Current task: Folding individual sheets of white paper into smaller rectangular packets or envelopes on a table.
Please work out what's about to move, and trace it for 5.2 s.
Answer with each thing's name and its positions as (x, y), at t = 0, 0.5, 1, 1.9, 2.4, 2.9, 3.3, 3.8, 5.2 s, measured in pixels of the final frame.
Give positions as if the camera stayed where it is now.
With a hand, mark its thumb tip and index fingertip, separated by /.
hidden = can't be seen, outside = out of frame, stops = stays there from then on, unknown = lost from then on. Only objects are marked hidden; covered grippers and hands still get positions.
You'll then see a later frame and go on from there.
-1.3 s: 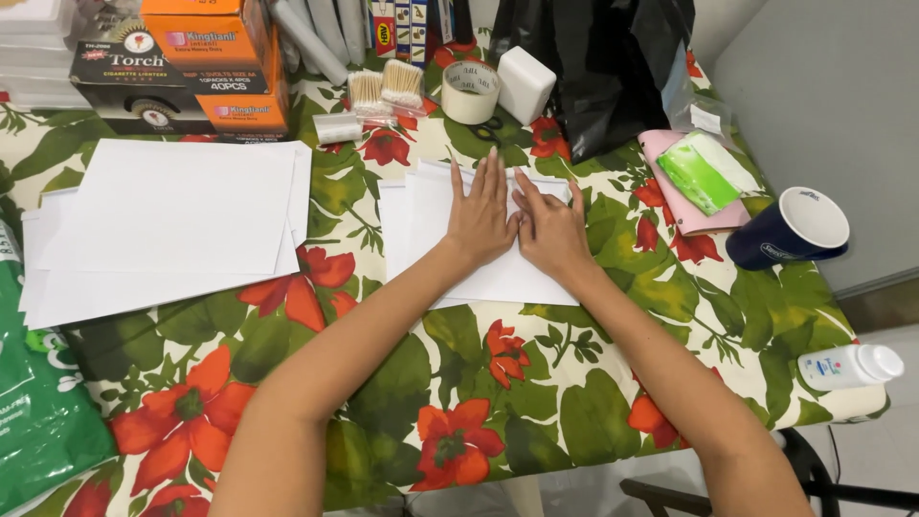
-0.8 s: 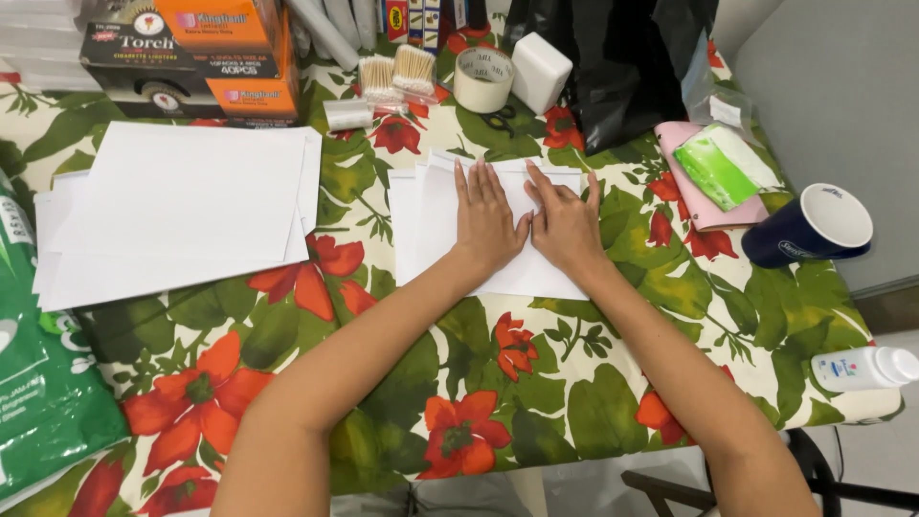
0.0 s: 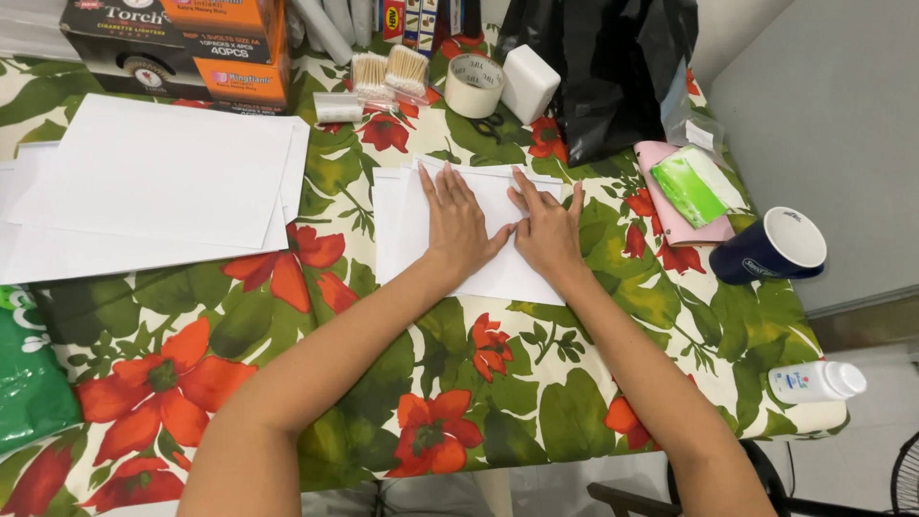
folded white paper sheet: (481, 236) (486, 238) (483, 238) (484, 252) (485, 255) (504, 259) (501, 260) (497, 271) (499, 301)
left hand: (513, 227)/(459, 179) (489, 225)/(430, 184) (457, 225)/(407, 183) (424, 181)/(424, 171) (427, 180)/(435, 182) (444, 186)/(449, 184) (454, 181)/(451, 189) (458, 183)/(457, 187) (469, 205)/(461, 229)
right hand: (531, 221)/(515, 173) (533, 221)/(515, 174) (510, 203)/(507, 190) (518, 197)/(513, 187) (519, 197)/(513, 194) (539, 196)/(533, 204) (546, 197)/(538, 202) (526, 205)/(522, 210) (473, 228)/(472, 223)

